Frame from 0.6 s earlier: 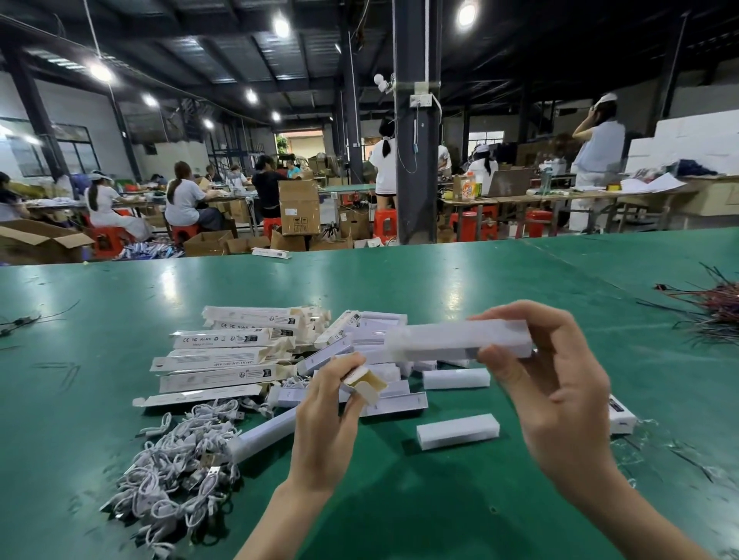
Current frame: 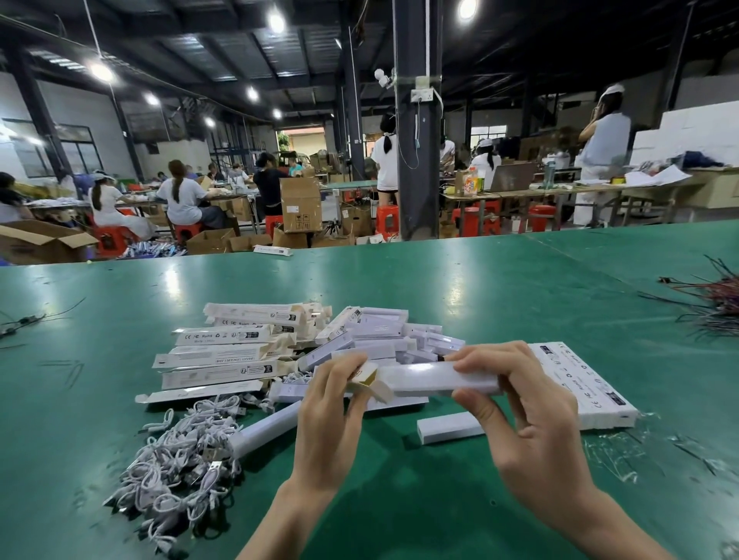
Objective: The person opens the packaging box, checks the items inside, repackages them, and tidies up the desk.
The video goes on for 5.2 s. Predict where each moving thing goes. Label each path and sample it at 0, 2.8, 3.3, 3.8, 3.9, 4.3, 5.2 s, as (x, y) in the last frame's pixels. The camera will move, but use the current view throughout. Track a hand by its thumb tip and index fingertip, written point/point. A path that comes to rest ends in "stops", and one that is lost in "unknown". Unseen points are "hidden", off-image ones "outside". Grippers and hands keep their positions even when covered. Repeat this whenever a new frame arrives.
white printed packaging box: (367, 381) hidden hidden (355, 391) (355, 390) (365, 393) (378, 395)
coiled white USB cable: hidden hidden (292, 446) (425, 376) (428, 366) (402, 357) hidden

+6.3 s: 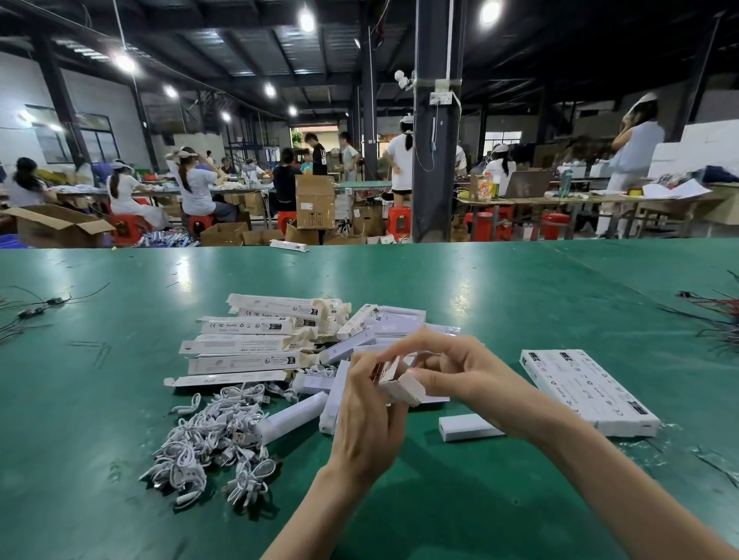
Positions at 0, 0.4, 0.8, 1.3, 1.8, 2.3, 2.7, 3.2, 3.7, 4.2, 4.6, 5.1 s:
white printed packaging box: (398, 387) (400, 408) (402, 405) (413, 406) (411, 412) (412, 410) (422, 419) (426, 421) (426, 421) (430, 421) stops
left hand: (399, 381)/(391, 350) (420, 371)/(413, 357) (419, 363)/(413, 336) (405, 351)/(410, 346) (391, 335)/(405, 339) (394, 336)/(399, 337) (404, 338)/(404, 336) (415, 359)/(424, 345) (411, 362)/(433, 353) (415, 346)/(425, 346) (422, 349)/(427, 343) (426, 357)/(428, 359)
right hand: (397, 376)/(379, 362) (399, 348)/(394, 345) (409, 357)/(414, 334) (416, 365)/(412, 349) (406, 370)/(402, 353) (396, 387)/(390, 361) (398, 401)/(398, 378) (419, 398)/(418, 356) (404, 401)/(415, 355) (406, 395)/(417, 355) (413, 395)/(434, 353) (406, 397)/(438, 346)

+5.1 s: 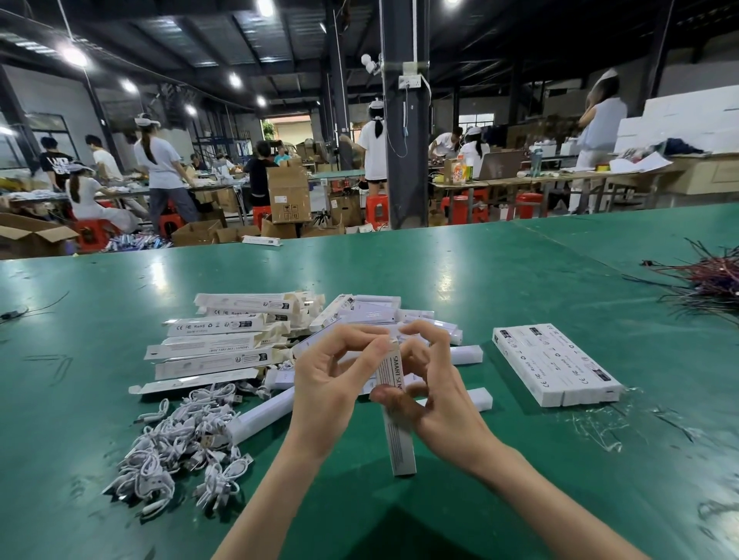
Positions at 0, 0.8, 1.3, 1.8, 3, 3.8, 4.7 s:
white printed packaging box: (396, 412) (518, 316) (536, 343) (427, 384) (419, 362) (415, 366) (424, 359)
left hand: (386, 343)/(389, 345) (353, 363)/(344, 334) (365, 371)/(359, 343) (429, 406)/(432, 360) (406, 371)/(407, 341) (403, 374)/(410, 352) (401, 368)/(402, 365)
right hand: (370, 385)/(398, 331) (519, 334)/(530, 326) (545, 361)/(520, 339) (424, 365)/(405, 367) (424, 378)/(409, 347) (423, 377)/(407, 345) (410, 386)/(409, 345)

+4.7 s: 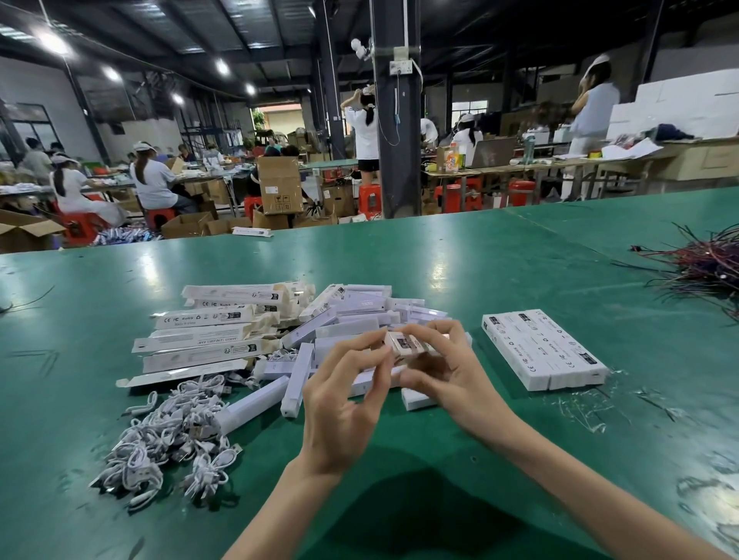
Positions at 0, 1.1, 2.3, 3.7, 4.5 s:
white printed packaging box: (410, 346) (446, 369) (534, 294) (558, 328) (564, 329)
left hand: (386, 355)/(387, 352) (382, 355)/(385, 345) (409, 387)/(394, 343) (404, 390)/(404, 359) (247, 294)/(267, 274)
right hand: (397, 373)/(395, 333) (403, 366)/(401, 342) (521, 300)/(528, 275) (560, 330)/(571, 334) (450, 353)/(444, 347)

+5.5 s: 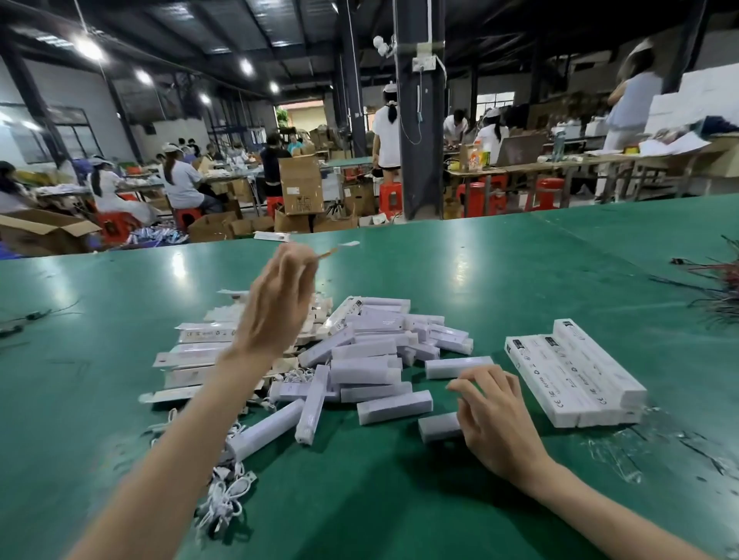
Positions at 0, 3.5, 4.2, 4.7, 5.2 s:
white printed packaging box: (309, 259) (512, 474) (528, 480) (533, 486) (540, 492)
left hand: (313, 261)/(311, 257) (435, 401)/(434, 380) (428, 376)/(451, 386) (454, 398)/(453, 394) (451, 407)/(450, 414)
right hand: (468, 403)/(454, 392) (447, 432)/(439, 390) (459, 441)/(448, 406) (454, 429)/(459, 385) (453, 434)/(445, 383)

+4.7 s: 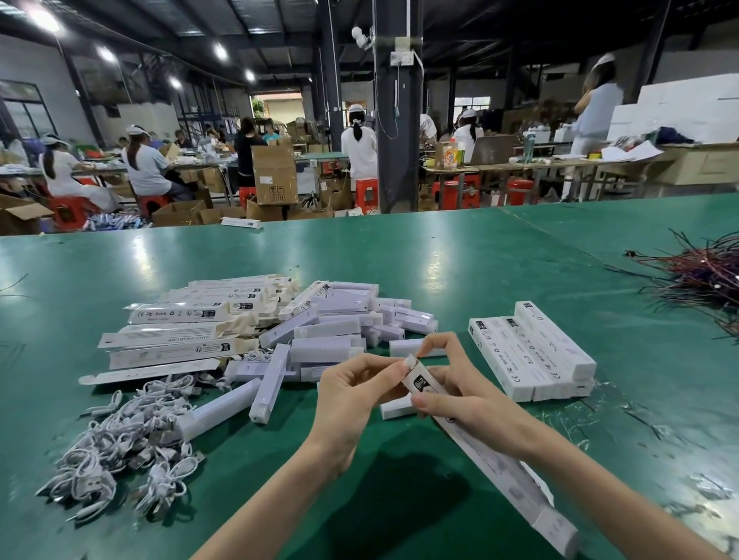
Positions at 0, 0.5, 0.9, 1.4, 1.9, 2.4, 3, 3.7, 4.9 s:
white printed packaging box: (485, 450) (492, 456) (497, 463) (388, 423) (326, 370) (335, 372) (341, 370) (332, 372) hidden
white LED light bar: (400, 408) (400, 408) (413, 404) (427, 400) (416, 353) (377, 292) (370, 282) hidden hidden
left hand: (411, 366)/(411, 364) (408, 376)/(407, 384) (419, 406)/(426, 370) (417, 383)/(405, 377) (360, 351)/(335, 384) (366, 350)/(354, 360) (376, 364)/(370, 352) (365, 364)/(358, 352) unknown
right hand: (411, 398)/(417, 355) (410, 404)/(404, 354) (413, 387)/(409, 350) (410, 377)/(400, 350) (416, 364)/(418, 357) (389, 287)/(384, 244) (377, 282)/(345, 229) (328, 361)/(336, 352) (178, 457)/(170, 446)

